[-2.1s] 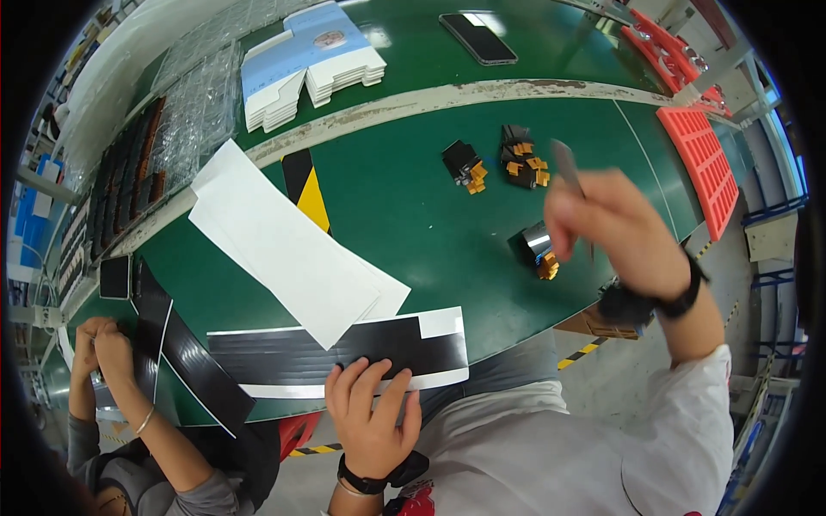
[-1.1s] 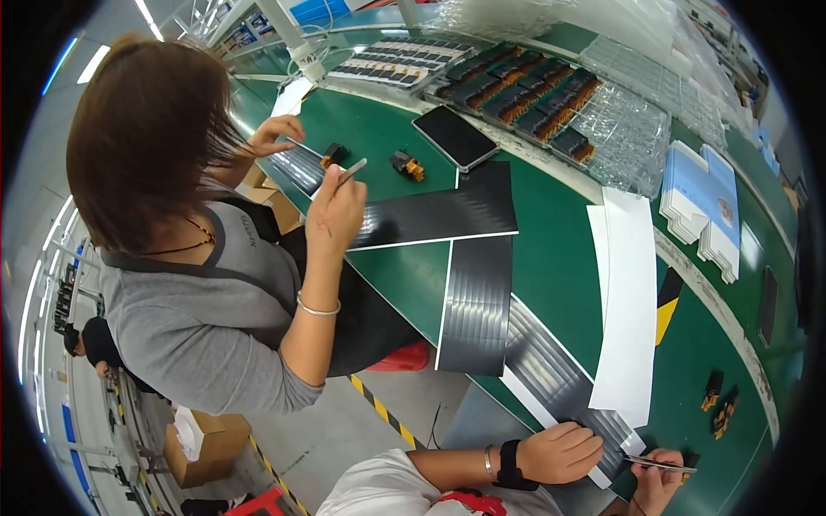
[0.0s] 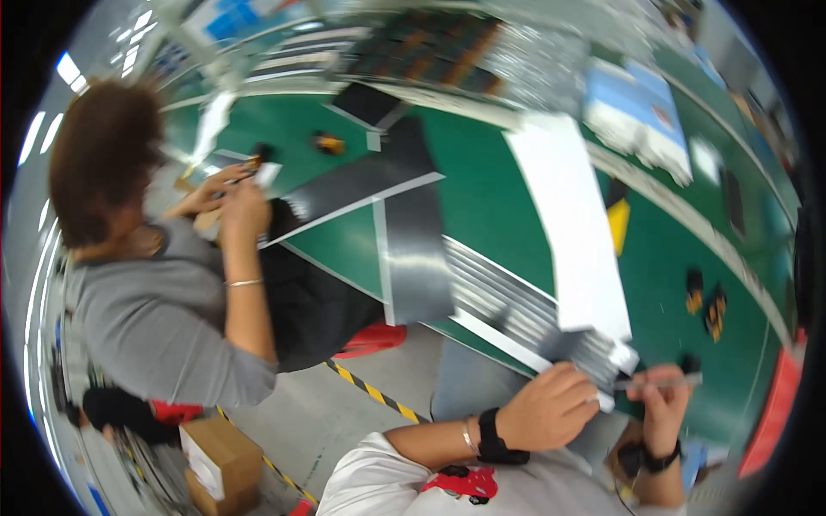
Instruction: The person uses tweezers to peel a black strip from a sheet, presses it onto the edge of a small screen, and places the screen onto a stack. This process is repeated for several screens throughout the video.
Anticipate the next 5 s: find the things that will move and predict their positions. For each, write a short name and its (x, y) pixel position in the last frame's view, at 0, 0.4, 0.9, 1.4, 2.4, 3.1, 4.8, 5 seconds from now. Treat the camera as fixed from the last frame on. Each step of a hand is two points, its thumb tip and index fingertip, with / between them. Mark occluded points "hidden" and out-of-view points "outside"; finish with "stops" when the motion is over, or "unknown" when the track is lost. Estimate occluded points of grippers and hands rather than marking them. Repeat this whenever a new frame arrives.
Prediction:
metal tweezers: (658, 382) (659, 374) (666, 367) (678, 375) (725, 352) stops
black adhesive strip: (613, 373) (613, 373) (613, 373) (630, 392) (676, 391) stops
left hand: (582, 413)/(598, 398) (583, 417)/(599, 400) (586, 415)/(602, 393) (584, 417)/(596, 396) (664, 389)/(671, 384) (661, 390)/(668, 382) stops
right hand: (647, 386)/(652, 374) (644, 381)/(650, 364) (646, 378)/(649, 364) (669, 383)/(670, 372) (719, 362)/(718, 356) stops

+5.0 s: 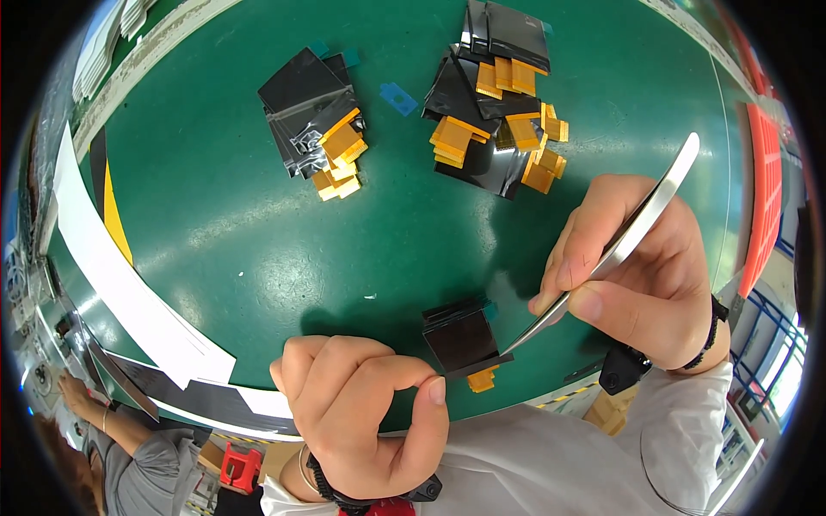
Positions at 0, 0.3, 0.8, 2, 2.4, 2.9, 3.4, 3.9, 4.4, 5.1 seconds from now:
metal tweezers: (617, 249) (619, 248) (654, 215) outside outside outside outside (357, 424) outside (312, 412)
small black screen with orange flex cable: (461, 341) (461, 341) (450, 337) (341, 513) (299, 501) (258, 487) (250, 476) (285, 482) (314, 70) (314, 70)
black adhesive strip: (476, 366) (480, 365) (474, 373) (326, 509) (299, 493) (280, 482) (276, 477) (271, 366) (328, 98) (328, 98)
left hand: (420, 383)/(411, 381) (426, 384)/(423, 378) (418, 388)/(415, 385) outside (296, 514)/(285, 510) (276, 499)/(261, 498) (264, 497)/(255, 488) (314, 501)/(309, 488) (262, 425)/(247, 417) (291, 414)/(248, 397)
right hand: (577, 300)/(584, 264) (578, 300)/(583, 265) (622, 244)/(613, 216) outside (314, 515)/(316, 515) (295, 507)/outside (279, 502)/(281, 498) (312, 507)/(343, 495) (474, 1)/(540, 117) (304, 423)/(291, 409)

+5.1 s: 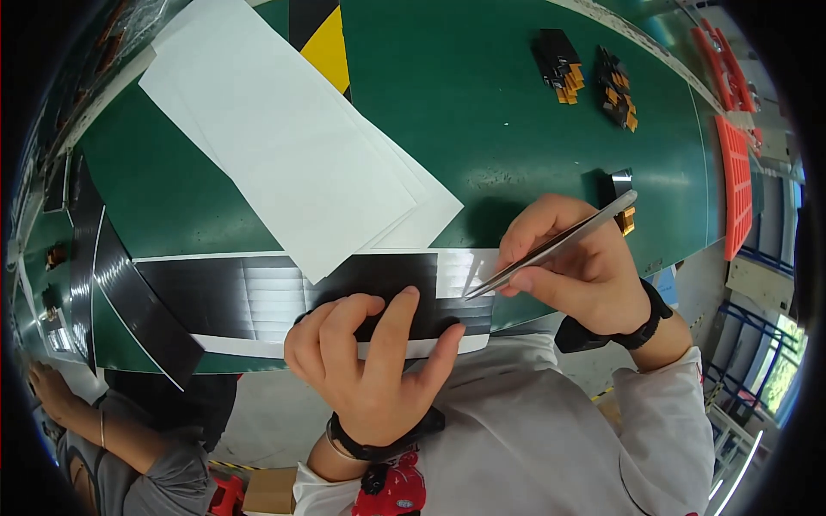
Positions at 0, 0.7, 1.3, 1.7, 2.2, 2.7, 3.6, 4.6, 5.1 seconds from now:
metal tweezers: (552, 245) (575, 259) (657, 271) (669, 265) (665, 262) (667, 266) (676, 183) (678, 185) hidden
black adhesive strip: (463, 303) (474, 316) (563, 354) (572, 337) (596, 315) (605, 313) (617, 230) (618, 232) (603, 252)
left hand: (445, 327)/(409, 297) (450, 333)/(418, 300) (478, 327)/(492, 299) (557, 344)/(551, 332) (627, 316)/(593, 318) (630, 317)/(601, 318) (594, 249)/(594, 236) stops
right hand: (518, 284)/(518, 260) (538, 300)/(547, 279) (642, 296)/(643, 271) (654, 291)/(655, 271) (669, 265)/(657, 247) (671, 266)/(663, 250) (670, 184)/(670, 175) (670, 194)/(674, 180) unknown

